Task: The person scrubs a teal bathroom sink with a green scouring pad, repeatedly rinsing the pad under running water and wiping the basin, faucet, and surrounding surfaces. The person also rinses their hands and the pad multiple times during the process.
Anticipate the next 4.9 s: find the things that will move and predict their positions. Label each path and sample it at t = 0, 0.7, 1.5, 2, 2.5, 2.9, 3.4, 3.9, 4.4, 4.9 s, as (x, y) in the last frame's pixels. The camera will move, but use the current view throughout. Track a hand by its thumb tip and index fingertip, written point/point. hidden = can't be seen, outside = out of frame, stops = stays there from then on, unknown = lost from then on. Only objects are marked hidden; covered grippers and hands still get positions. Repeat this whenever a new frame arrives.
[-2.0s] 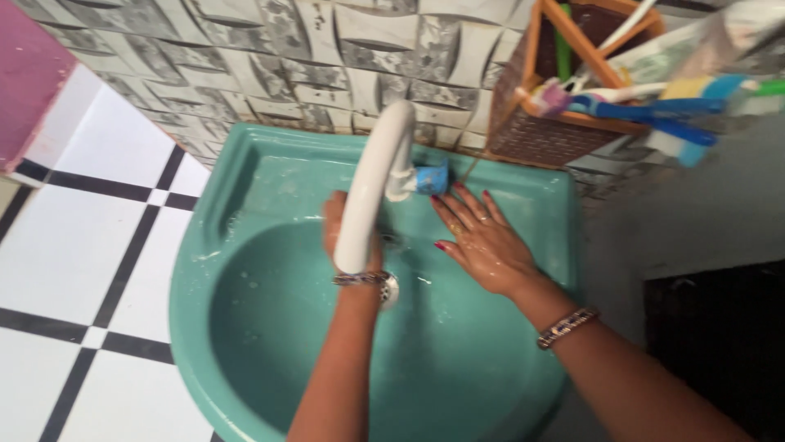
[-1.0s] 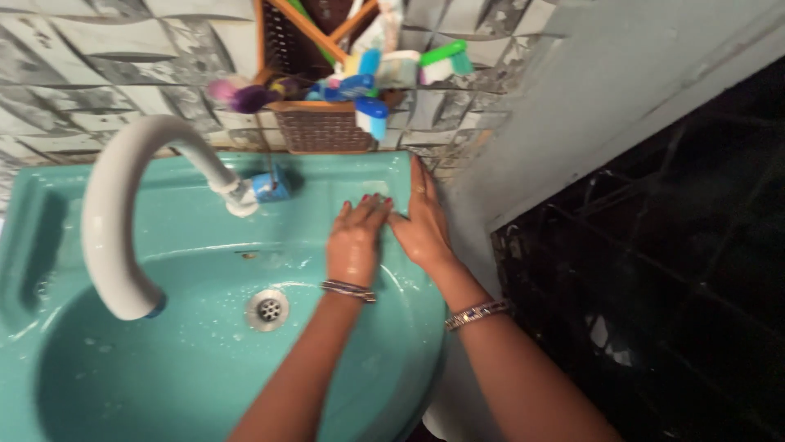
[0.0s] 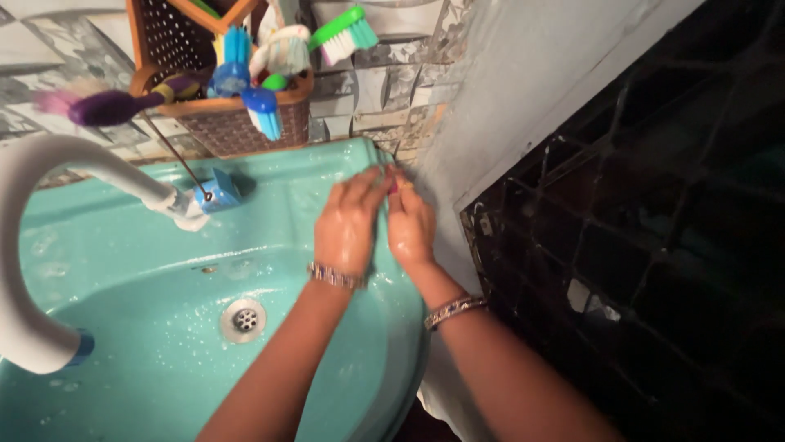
green scouring pad: (345, 187) (312, 187) (350, 278) (373, 335) (261, 373) (157, 407) outside outside outside outside
left hand: (371, 197)/(385, 170) (333, 226)/(310, 180) (299, 262)/(263, 227) (378, 345)/(380, 343) outside outside outside/(1, 441) outside outside outside
right hand: (393, 190)/(391, 171) (349, 220)/(367, 178) (353, 252)/(351, 212) (378, 366)/(369, 326) outside outside outside outside outside outside

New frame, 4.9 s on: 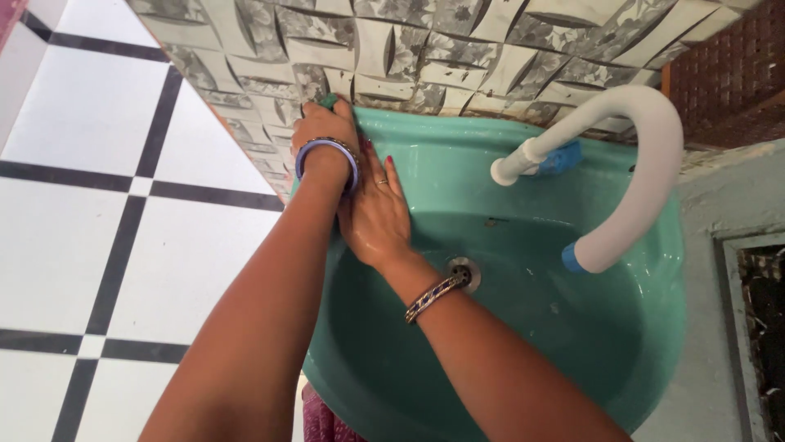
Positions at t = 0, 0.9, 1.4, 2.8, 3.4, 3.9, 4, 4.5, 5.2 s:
green scouring pad: (326, 104) hidden hidden hidden (346, 253) (485, 245) (506, 244) (436, 213) (463, 242)
left hand: (338, 102)/(316, 118) (454, 198)/(432, 149) (461, 197)/(447, 163) (503, 204)/(495, 162) (355, 270)/(343, 273) (474, 236)/(455, 228) (521, 256)/(495, 243) (443, 211)/(439, 219) (468, 243)/(455, 245)
right hand: (340, 194)/(348, 153) (462, 220)/(465, 176) (551, 240)/(573, 197) (557, 222)/(568, 185) (558, 219)/(578, 178) (555, 231)/(565, 182) (554, 229)/(563, 182) (555, 225)/(565, 181) (554, 243)/(542, 204)

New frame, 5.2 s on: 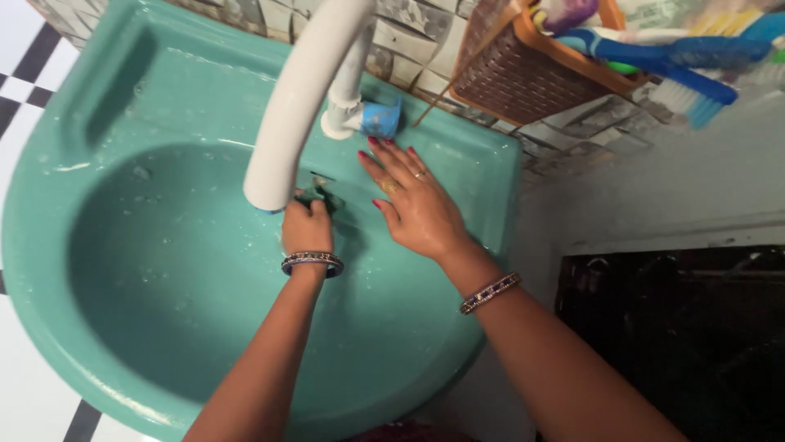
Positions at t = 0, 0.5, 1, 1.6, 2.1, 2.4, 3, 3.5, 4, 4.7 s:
green scouring pad: (318, 200) (315, 185) (368, 243) (340, 239) (315, 237) (315, 224) (226, 221) hidden hidden (326, 212)
left hand: (322, 201)/(310, 202) (304, 183)/(295, 180) (353, 237)/(352, 233) (270, 213)/(270, 206) (303, 230)/(312, 220) (311, 236)/(321, 230) (250, 226)/(234, 214) (354, 302)/(363, 252) (337, 318)/(326, 298) (323, 175)/(330, 188)
right hand: (380, 204)/(364, 155) (382, 196)/(360, 156) (374, 198)/(359, 151) (370, 208)/(359, 151) (371, 206)/(363, 148) (371, 205)/(363, 148) (369, 207)/(360, 149) (369, 206)/(361, 148) (388, 176)/(409, 141) (390, 167)/(383, 134)

